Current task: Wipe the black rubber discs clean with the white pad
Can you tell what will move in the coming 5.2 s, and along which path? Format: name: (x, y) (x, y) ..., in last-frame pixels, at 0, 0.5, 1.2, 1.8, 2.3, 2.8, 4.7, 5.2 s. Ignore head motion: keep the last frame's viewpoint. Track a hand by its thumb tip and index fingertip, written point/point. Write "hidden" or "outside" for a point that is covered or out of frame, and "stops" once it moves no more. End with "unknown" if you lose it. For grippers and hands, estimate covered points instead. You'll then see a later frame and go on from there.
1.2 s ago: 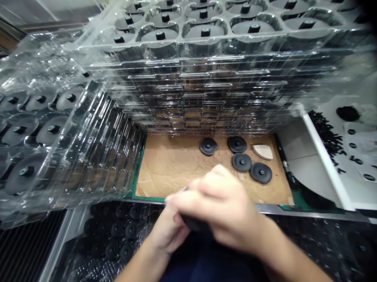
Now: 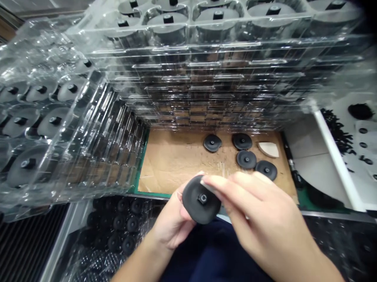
white wedge-shaped pad: (211, 186) (198, 173) (188, 201) hidden hidden (202, 178) stops
black rubber disc: (201, 199) (198, 200) (184, 182) (175, 183) (199, 192) (206, 218) hidden hidden
left hand: (199, 207)/(204, 175) (191, 212)/(207, 184) (187, 197)/(183, 165) (155, 186)/(178, 162) (210, 214)/(171, 166) (214, 253)/(192, 165) unknown
right hand: (222, 193)/(206, 184) (208, 176)/(189, 177) (200, 207)/(182, 201) (209, 182)/(199, 177) (222, 188)/(217, 178) (214, 228)/(212, 222) (265, 179)/(250, 172) (326, 103)/(330, 97)

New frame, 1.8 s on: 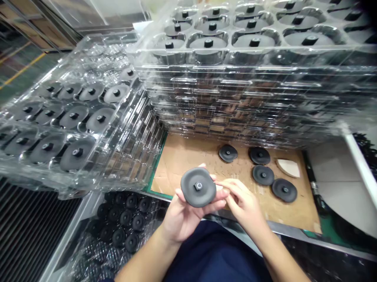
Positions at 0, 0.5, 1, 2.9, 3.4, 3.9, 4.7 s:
black rubber disc: (198, 187) (220, 200) (227, 227) hidden hidden hidden hidden
black rubber disc: hidden hidden hidden hidden (369, 127) outside (200, 194)
left hand: (180, 188)/(201, 168) (227, 224)/(197, 171) (234, 264)/(213, 172) unknown
right hand: (224, 192)/(214, 185) (241, 200)/(237, 189) (235, 239)/(233, 232) (287, 198)/(271, 188) (361, 126)/(366, 120) outside (221, 191)/(217, 174)

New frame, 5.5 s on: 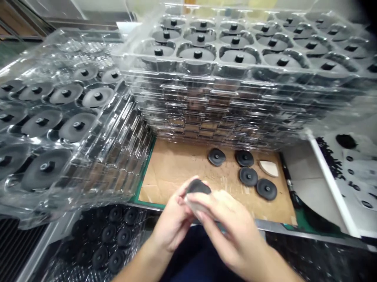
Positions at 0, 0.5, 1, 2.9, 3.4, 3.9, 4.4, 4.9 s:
white wedge-shaped pad: (197, 209) (238, 208) hidden (242, 192) (221, 204) (224, 195) (226, 189) (206, 214)
black rubber disc: (199, 193) (219, 209) (216, 229) (211, 215) (213, 220) (205, 211) (199, 203) (206, 200)
left hand: (199, 203)/(199, 179) (218, 221)/(214, 184) (213, 224)/(218, 195) (199, 222)/(217, 196) (208, 230)/(218, 203) unknown
right hand: (201, 209)/(186, 198) (243, 210)/(229, 199) (224, 213)/(201, 213) (234, 199)/(224, 190) (220, 211)/(198, 210) (217, 210)/(196, 207) (221, 193)/(214, 185) (215, 216)/(199, 206)

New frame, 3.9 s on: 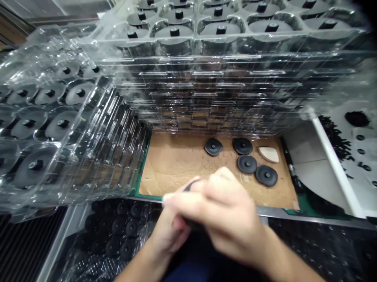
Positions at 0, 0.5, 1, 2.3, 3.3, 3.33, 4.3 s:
white wedge-shaped pad: (213, 183) (219, 178) (187, 202) (214, 172) (207, 217) (205, 205) (195, 197)
black rubber disc: (194, 200) (189, 192) (195, 189) (192, 194) (200, 199) (202, 199) (197, 211)
right hand: (200, 197)/(181, 196) (215, 183)/(208, 175) (200, 204)/(184, 194) (216, 180)/(212, 173) (202, 213)/(188, 210) (204, 209)/(189, 203) (207, 193)/(189, 195)

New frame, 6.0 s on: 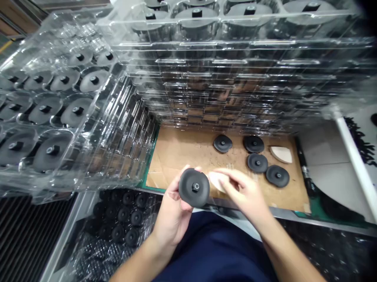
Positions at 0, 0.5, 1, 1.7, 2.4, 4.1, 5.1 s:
white wedge-shaped pad: (219, 181) (186, 188) hidden hidden hidden (210, 159) (205, 172)
black rubber disc: (194, 187) (197, 194) (199, 202) (200, 253) outside hidden (208, 192)
left hand: (193, 204)/(188, 168) (205, 203)/(206, 181) (190, 214)/(200, 178) (194, 273)/(205, 216) outside/(165, 244) unknown
right hand: (217, 180)/(211, 175) (205, 202)/(186, 191) (218, 180)/(199, 179) (223, 254)/(196, 237) (209, 222)/(202, 213) (218, 163)/(204, 160) (225, 185)/(218, 183)

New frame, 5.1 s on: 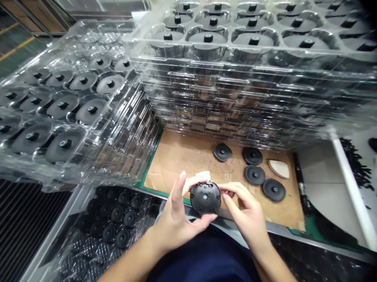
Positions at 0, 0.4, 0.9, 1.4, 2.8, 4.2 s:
black rubber disc: (206, 197) (208, 201) (171, 218) (109, 271) hidden hidden
left hand: (209, 213)/(181, 173) (213, 223)/(190, 169) (162, 217)/(162, 223) (102, 268)/(99, 263) (186, 173)/(185, 169) (167, 194)/(180, 178)
right hand: (223, 193)/(216, 190) (218, 210)/(216, 202) (202, 205)/(196, 201) (199, 201)/(198, 200) (310, 139)/(312, 133) (208, 186)/(206, 174)

